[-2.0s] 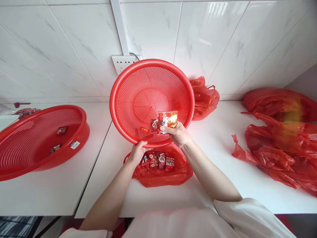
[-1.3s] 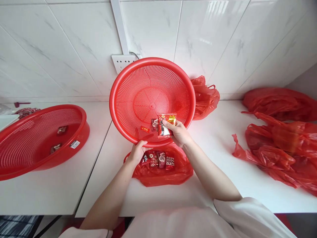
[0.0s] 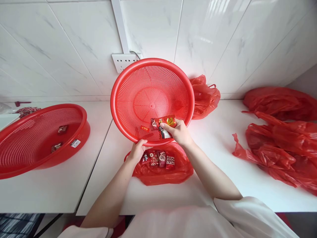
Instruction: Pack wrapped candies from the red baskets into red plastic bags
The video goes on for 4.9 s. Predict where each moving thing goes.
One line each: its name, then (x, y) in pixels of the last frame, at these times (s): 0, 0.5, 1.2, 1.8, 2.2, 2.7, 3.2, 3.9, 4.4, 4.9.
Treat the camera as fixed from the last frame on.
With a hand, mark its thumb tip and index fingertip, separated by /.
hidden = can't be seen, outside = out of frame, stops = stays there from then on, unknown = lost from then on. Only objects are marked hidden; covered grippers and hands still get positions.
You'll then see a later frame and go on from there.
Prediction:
red plastic basket: (153, 102) (153, 102) (152, 102) (149, 101) (158, 102) (151, 101) (166, 105) (139, 98) (137, 85) (162, 63)
red plastic basket: (43, 139) (43, 139) (43, 139) (43, 139) (43, 139) (43, 139) (43, 139) (43, 139) (43, 139) (25, 141)
red and gold snack packet: (167, 127) (167, 124) (166, 129) (166, 165) stops
dark red wrapped candy: (155, 124) (155, 124) (155, 124) (155, 124) (157, 130) (160, 136) (158, 158) stops
small red-orange wrapped candy: (145, 128) (145, 128) (145, 128) (145, 128) (145, 128) (145, 128) (152, 127) (151, 149) (149, 167) (149, 167)
left hand: (147, 140)/(152, 134) (148, 140)/(152, 136) (147, 140)/(151, 137) (147, 139)/(150, 135) (149, 141)/(152, 140) (146, 139)/(150, 137) (153, 143)/(155, 144) (140, 136)/(145, 133) (126, 134)/(126, 125) (93, 142)/(74, 144)
right hand: (162, 124)/(161, 126) (164, 119)/(161, 123) (167, 117)/(167, 132) (156, 137)/(154, 136) (154, 143)/(153, 133) (163, 136)/(158, 132) (153, 138)/(148, 128) (157, 145)/(152, 147) (167, 124)/(169, 118) (185, 114)/(192, 108)

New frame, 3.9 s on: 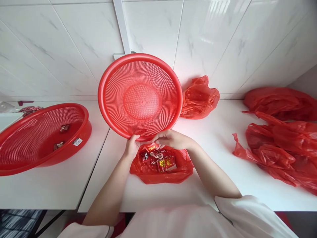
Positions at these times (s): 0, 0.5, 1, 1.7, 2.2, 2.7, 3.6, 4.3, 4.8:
red plastic basket: (140, 97) (139, 84) (162, 63) (114, 93) (70, 125) (43, 144) (38, 143) stops
red plastic basket: (44, 138) (44, 138) (31, 138) (127, 107) (132, 110) (136, 112) (137, 108) stops
red plastic bag: (161, 165) (161, 165) (161, 165) (161, 165) (161, 165) (161, 165) (162, 166) (174, 176) (162, 160)
small red-orange wrapped candy: (152, 147) (149, 165) (149, 165) (149, 165) (149, 165) (149, 165) (149, 165) hidden hidden
left hand: (140, 134)/(146, 132) (127, 132)/(127, 124) (95, 140)/(76, 142) (125, 130)/(123, 127) unknown
right hand: (157, 144)/(152, 146) (167, 123)/(170, 117) (185, 113)/(192, 107) (165, 129)/(169, 121) unknown

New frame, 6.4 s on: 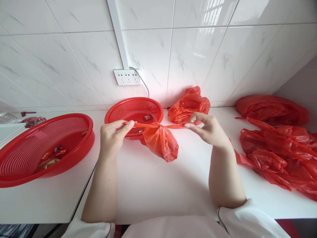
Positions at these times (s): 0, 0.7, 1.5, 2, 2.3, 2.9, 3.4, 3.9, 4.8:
red plastic bag: (160, 140) (164, 142) (254, 146) (249, 149) stops
red plastic bag: hidden hidden hidden hidden (191, 107) (190, 118) (150, 138) (151, 136) (149, 145)
left hand: (134, 122)/(134, 128) (141, 136)/(141, 135) (142, 132)/(142, 129) (143, 133)/(143, 132) (142, 135)/(142, 132) (162, 138)/(157, 117) (144, 128)/(147, 127) (148, 130)/(143, 136) (130, 135)/(130, 126)
right hand: (185, 126)/(193, 127) (185, 126)/(186, 124) (266, 140)/(264, 138) (199, 113)/(193, 113) (190, 119)/(190, 113) (198, 117)/(186, 114) (182, 132)/(183, 134) (166, 152)/(157, 152) (165, 149)/(166, 148)

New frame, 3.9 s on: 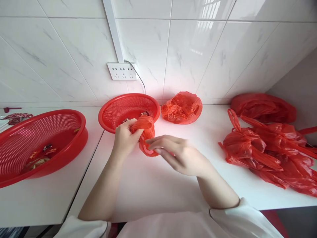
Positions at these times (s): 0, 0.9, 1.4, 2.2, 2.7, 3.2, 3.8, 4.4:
red plastic basket: (129, 113) (129, 113) (129, 113) (129, 113) (129, 113) (129, 113) (130, 111) (136, 104)
red plastic bag: (147, 134) (145, 143) (145, 154) (146, 169) (148, 170) (146, 165) stops
left hand: (143, 127)/(138, 133) (124, 133)/(124, 123) (176, 210)/(191, 215) (134, 170)/(144, 164) (133, 174)/(136, 168) (136, 153)/(133, 154) (131, 139)/(133, 135) (135, 143)/(138, 136)
right hand: (163, 150)/(153, 150) (162, 147)/(162, 146) unknown

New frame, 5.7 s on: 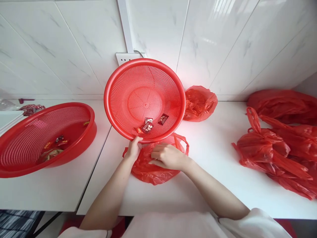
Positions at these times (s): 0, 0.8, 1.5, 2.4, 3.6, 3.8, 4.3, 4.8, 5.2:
red plastic basket: (145, 100) (151, 100) (148, 100) (147, 100) (149, 97) (144, 95) (153, 98) (153, 101) (147, 98)
dark brown wrapped candy: (163, 120) (162, 136) (156, 158) stops
dark brown wrapped candy: (148, 128) (148, 128) (153, 131) (154, 139) (151, 149) stops
small red-orange wrapped candy: (140, 131) (140, 131) (140, 131) (140, 131) (153, 138) (158, 137) hidden hidden hidden
small red-orange wrapped candy: (148, 128) (148, 128) (148, 128) (148, 128) (148, 128) (148, 128) (148, 128) (156, 136) (158, 140)
left hand: (143, 137)/(147, 134) (144, 139)/(147, 134) (144, 138)/(148, 135) (142, 138)/(147, 134) (146, 139)/(150, 135) (144, 138)/(149, 133) (149, 141)/(152, 135) (148, 140)/(152, 139) (145, 138)/(149, 136)
right hand: (151, 162)/(157, 161) (163, 139)/(158, 133) (158, 134)/(157, 135) (157, 138)/(156, 139) (155, 138)/(153, 135) (159, 137)/(156, 136) (157, 137)/(153, 134) (160, 140)/(154, 134) (161, 137)/(159, 134)

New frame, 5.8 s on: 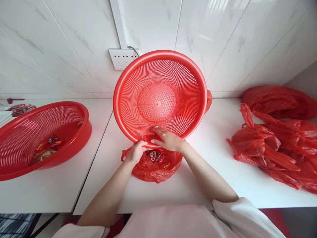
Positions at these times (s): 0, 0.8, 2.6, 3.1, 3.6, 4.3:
red plastic basket: (43, 140) (43, 140) (152, 110) (145, 115) stops
red plastic basket: (160, 99) (132, 93) (25, 123) (30, 127) (11, 139) (42, 160)
small red-orange wrapped candy: (156, 145) (159, 152) hidden hidden hidden hidden
dark red and white wrapped candy: (155, 128) (159, 162) (159, 162) (159, 162) (159, 162) hidden
left hand: (148, 142)/(152, 138) (131, 134)/(137, 131) (133, 145)/(128, 134) (125, 169)/(124, 161) (87, 179)/(117, 166) (159, 217)/(150, 230)
right hand: (152, 141)/(151, 129) (166, 130)/(160, 122) (129, 139)/(128, 133) (118, 140)/(118, 134) (109, 145)/(109, 140) (92, 154)/(92, 146)

